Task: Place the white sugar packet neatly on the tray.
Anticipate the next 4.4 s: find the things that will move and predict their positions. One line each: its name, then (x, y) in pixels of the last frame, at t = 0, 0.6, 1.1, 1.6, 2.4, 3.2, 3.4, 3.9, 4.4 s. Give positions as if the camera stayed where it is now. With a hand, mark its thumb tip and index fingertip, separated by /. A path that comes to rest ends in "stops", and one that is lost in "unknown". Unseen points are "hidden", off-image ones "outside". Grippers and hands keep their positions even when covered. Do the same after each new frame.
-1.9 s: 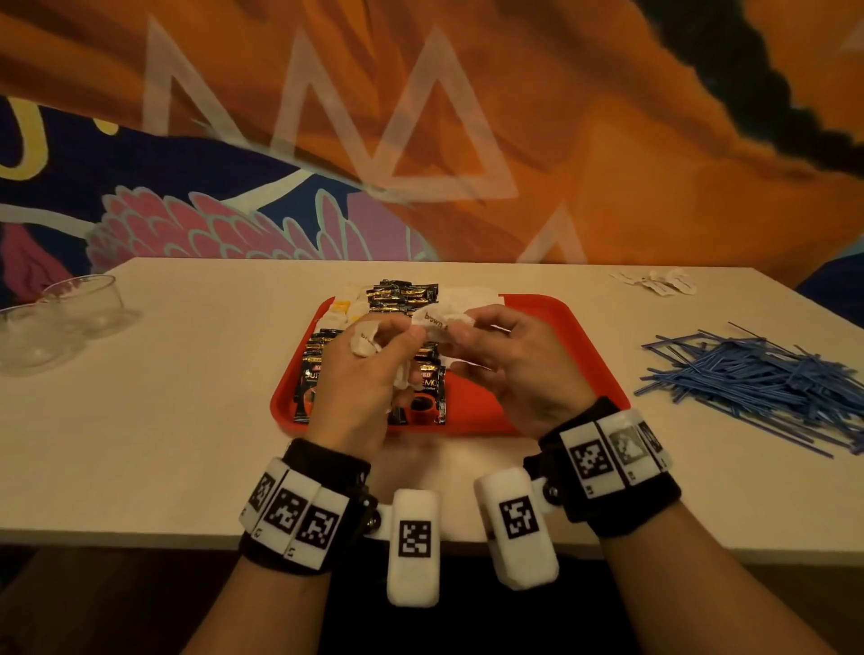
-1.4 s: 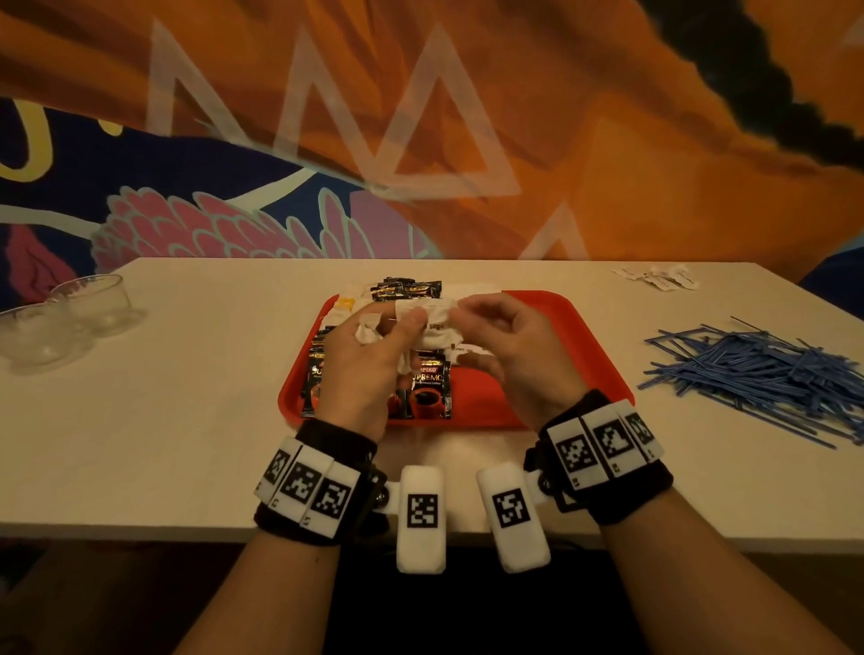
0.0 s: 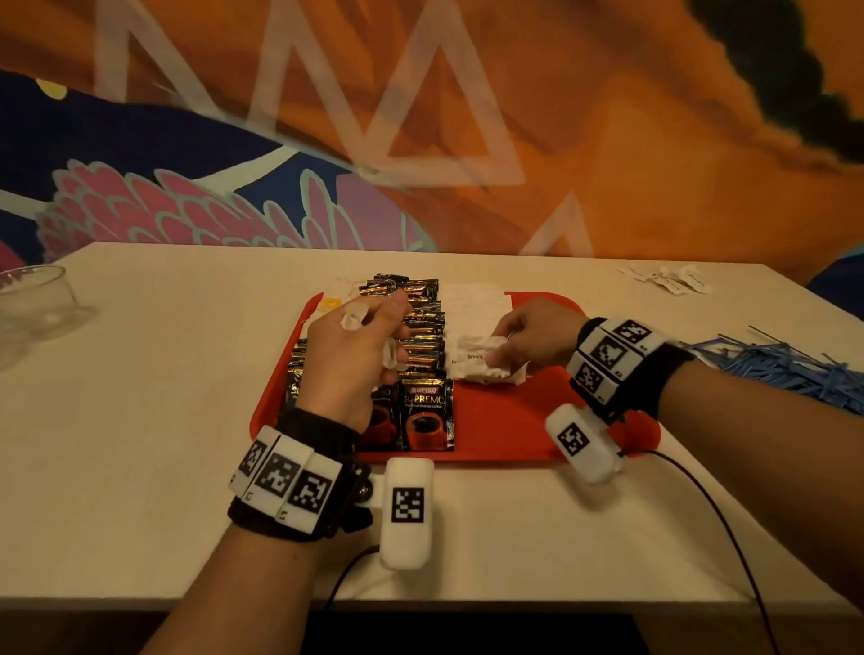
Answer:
white sugar packet: (475, 352) (464, 378) (461, 378) (471, 380) stops
white sugar packet: hidden hidden hidden hidden (446, 299) (431, 283) (428, 279) (439, 282) (496, 359)
handful of white sugar packets: (367, 328) (364, 331) (366, 331) (393, 347) (402, 352) (400, 353) (400, 352) (405, 344) hidden
left hand: (402, 291)/(403, 301) (398, 291)/(401, 304) (395, 293)/(402, 311) (363, 262)/(420, 307) (429, 295)/(433, 298) (430, 300)/(414, 297) (428, 298)/(414, 293) (434, 285)/(427, 291) (419, 284)/(423, 289)
right hand: (484, 361)/(490, 354) (461, 371)/(482, 341) (465, 392)/(459, 368) (431, 307)/(439, 307) (441, 280)/(444, 285) (455, 281)/(466, 280) (443, 288)/(456, 280) (450, 291)/(462, 294) (497, 354)/(507, 353)

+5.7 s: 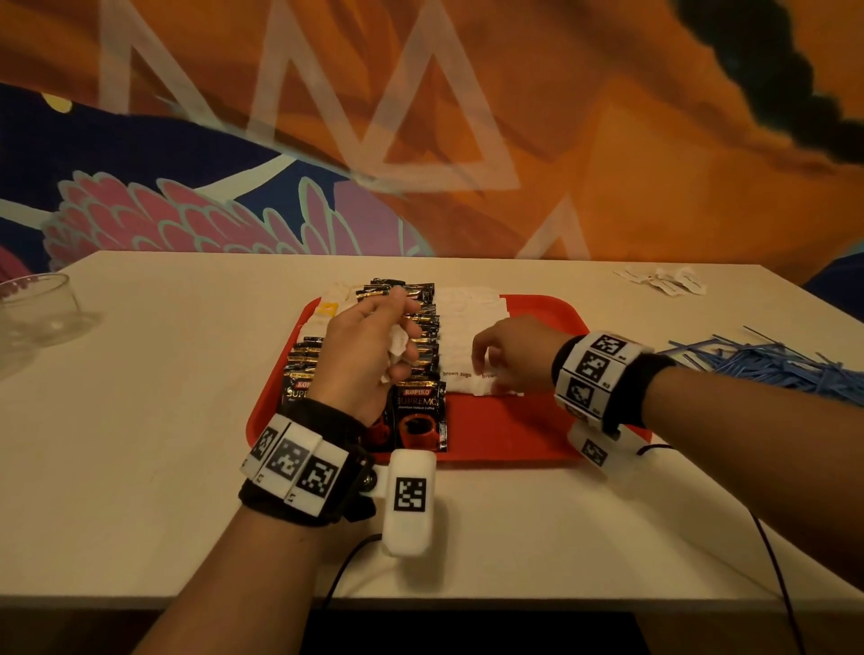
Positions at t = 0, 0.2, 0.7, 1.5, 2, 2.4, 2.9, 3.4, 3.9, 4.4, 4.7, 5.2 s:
white sugar packet: hidden hidden (413, 313) (426, 310) (433, 303) (428, 316) (472, 358) (467, 391) stops
white sugar packet: hidden hidden hidden hidden hidden hidden hidden hidden hidden hidden (437, 343) (447, 320)
handful of white sugar packets: (398, 344) (399, 342) (405, 355) hidden hidden hidden hidden hidden (364, 359) (401, 346) (417, 359) hidden
left hand: (399, 289)/(419, 306) (388, 281)/(417, 301) (380, 255)/(434, 296) (429, 303)/(429, 305) (401, 281)/(417, 296) (402, 280)/(416, 290) (377, 270)/(389, 297) (368, 277)/(375, 301) (373, 285)/(385, 307) (393, 295)/(415, 300) (422, 295)/(436, 294) (437, 309)/(440, 317)
right hand: (486, 384)/(474, 370) (454, 344)/(461, 332) (417, 294)/(422, 299) (438, 291)/(450, 298) (437, 302)/(443, 295) (433, 307)/(449, 306) (477, 351)/(486, 348) (459, 376)/(477, 362) (461, 392)/(449, 379) (431, 316)/(446, 320) (436, 336)/(437, 341) (458, 315)/(462, 318)

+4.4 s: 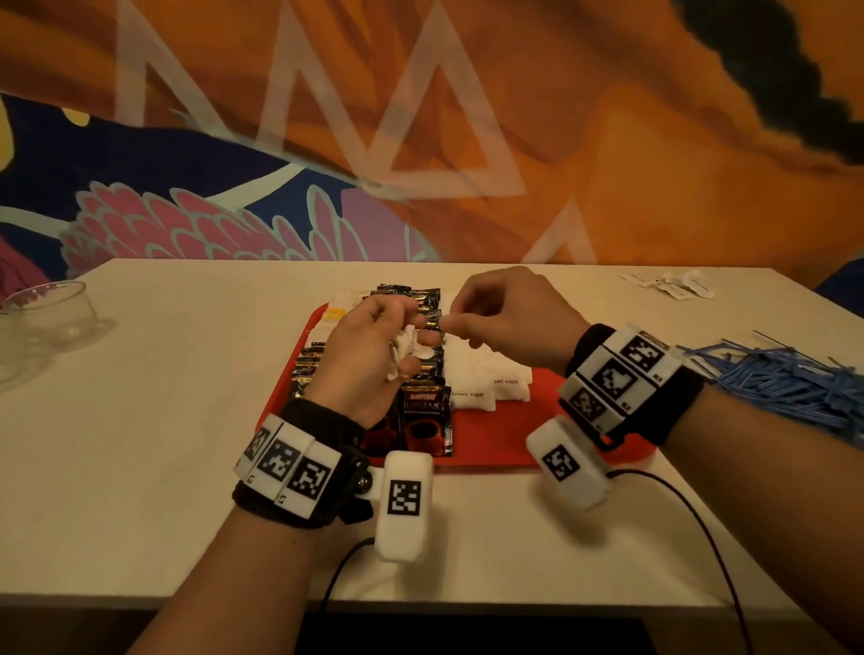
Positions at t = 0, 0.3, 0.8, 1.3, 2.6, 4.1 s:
white sugar packet: hidden (439, 348) (446, 326) (447, 309) (503, 374) (514, 397)
handful of white sugar packets: (406, 351) (423, 364) hidden hidden hidden hidden
left hand: (398, 301)/(420, 305) (427, 301)/(441, 299) (441, 314)/(445, 322) (428, 319)/(432, 304) (435, 319)/(439, 323) (405, 263)/(446, 290)
right hand: (436, 321)/(451, 325) (440, 341)/(442, 346) (462, 320)/(466, 324) (461, 304)/(464, 305) (513, 381)/(511, 375) (411, 337)/(425, 343)

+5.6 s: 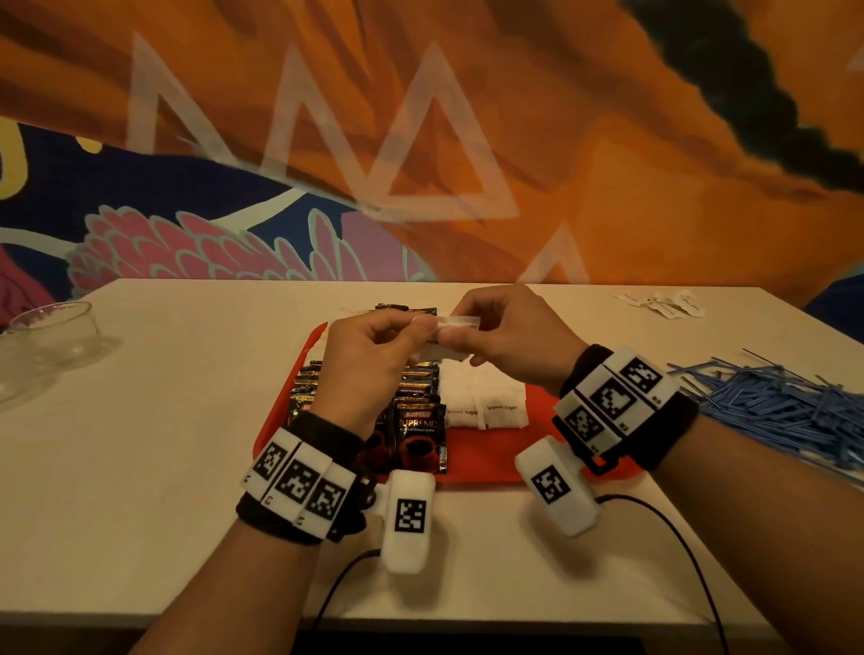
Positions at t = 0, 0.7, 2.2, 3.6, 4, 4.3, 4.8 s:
white sugar packet: (448, 335) (477, 397) (468, 422) stops
small bunch of white sugar packets: (663, 304) (663, 304) hidden hidden hidden hidden (434, 239)
left hand: (430, 315)/(439, 314) (394, 319)/(400, 323) unknown
right hand: (435, 334)/(446, 335) (477, 400)/(485, 398) unknown

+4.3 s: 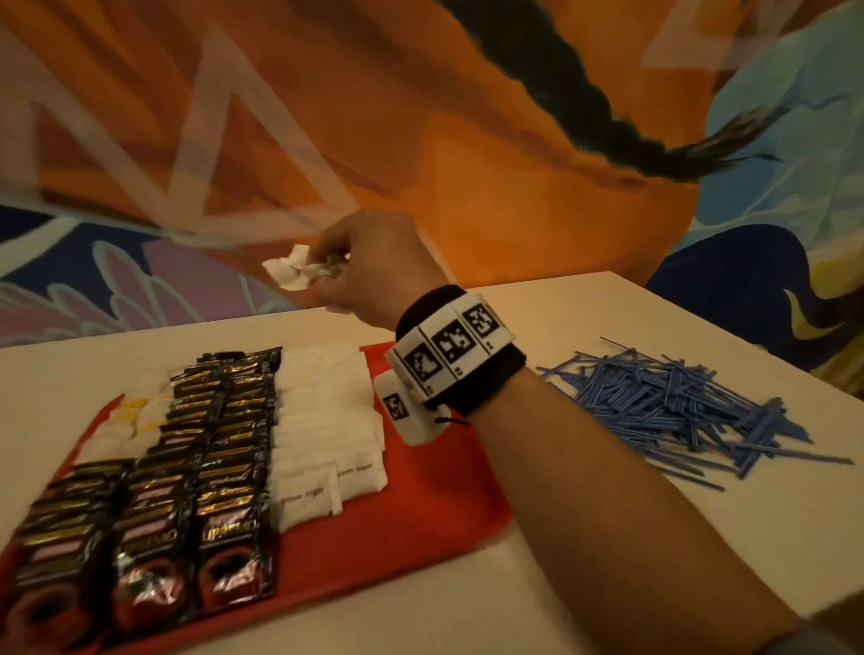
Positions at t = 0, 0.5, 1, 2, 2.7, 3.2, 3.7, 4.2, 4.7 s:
white sugar packet: hidden hidden hidden (211, 215) (204, 240) (320, 418) (348, 487) (342, 504) (333, 498)
small bunch of white sugar packets: hidden (184, 285) (193, 250) (183, 245) (165, 239) (128, 216) (111, 199) (114, 200) (162, 242)

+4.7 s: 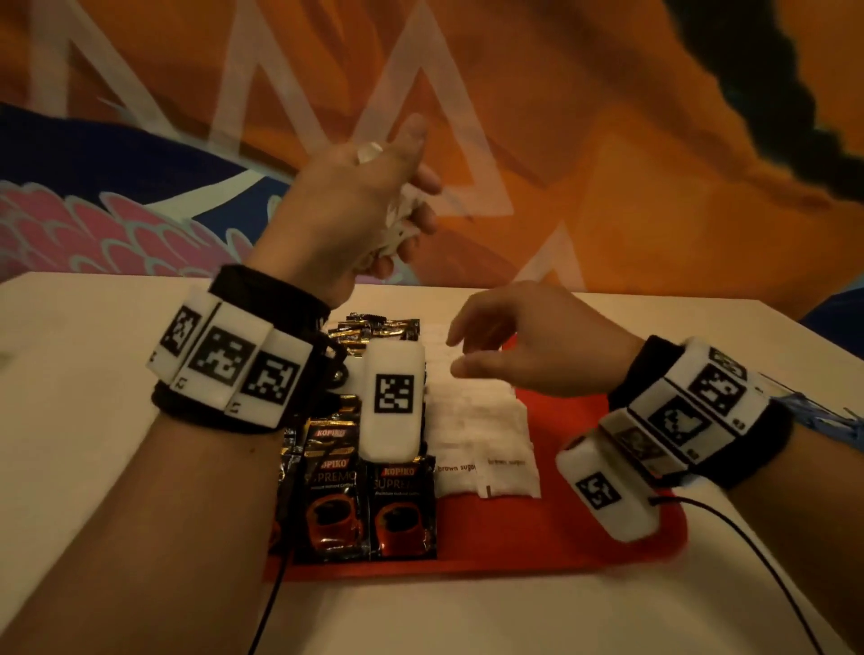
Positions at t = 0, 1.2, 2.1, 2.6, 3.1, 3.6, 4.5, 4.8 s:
white sugar packet: hidden (478, 191) (480, 196) (473, 274) (471, 477) (458, 493) (465, 486) (465, 486)
small bunch of white sugar packets: (387, 200) (395, 193) (391, 187) (375, 174) (352, 144) (346, 138) (393, 183) (398, 182)
left hand: (420, 114)/(438, 186) (462, 193)/(455, 207) (455, 177)/(457, 186) (433, 178)/(435, 184) (417, 145)/(414, 157) (409, 144)/(403, 159) (430, 154)/(438, 205) (427, 144)/(444, 204)
right hand: (445, 368)/(448, 346) (467, 208)/(493, 194) (473, 216)/(476, 207) (489, 274)/(488, 275) (474, 467)/(481, 456) (455, 471)/(476, 435) (432, 248)/(443, 235) (418, 251)/(426, 234)

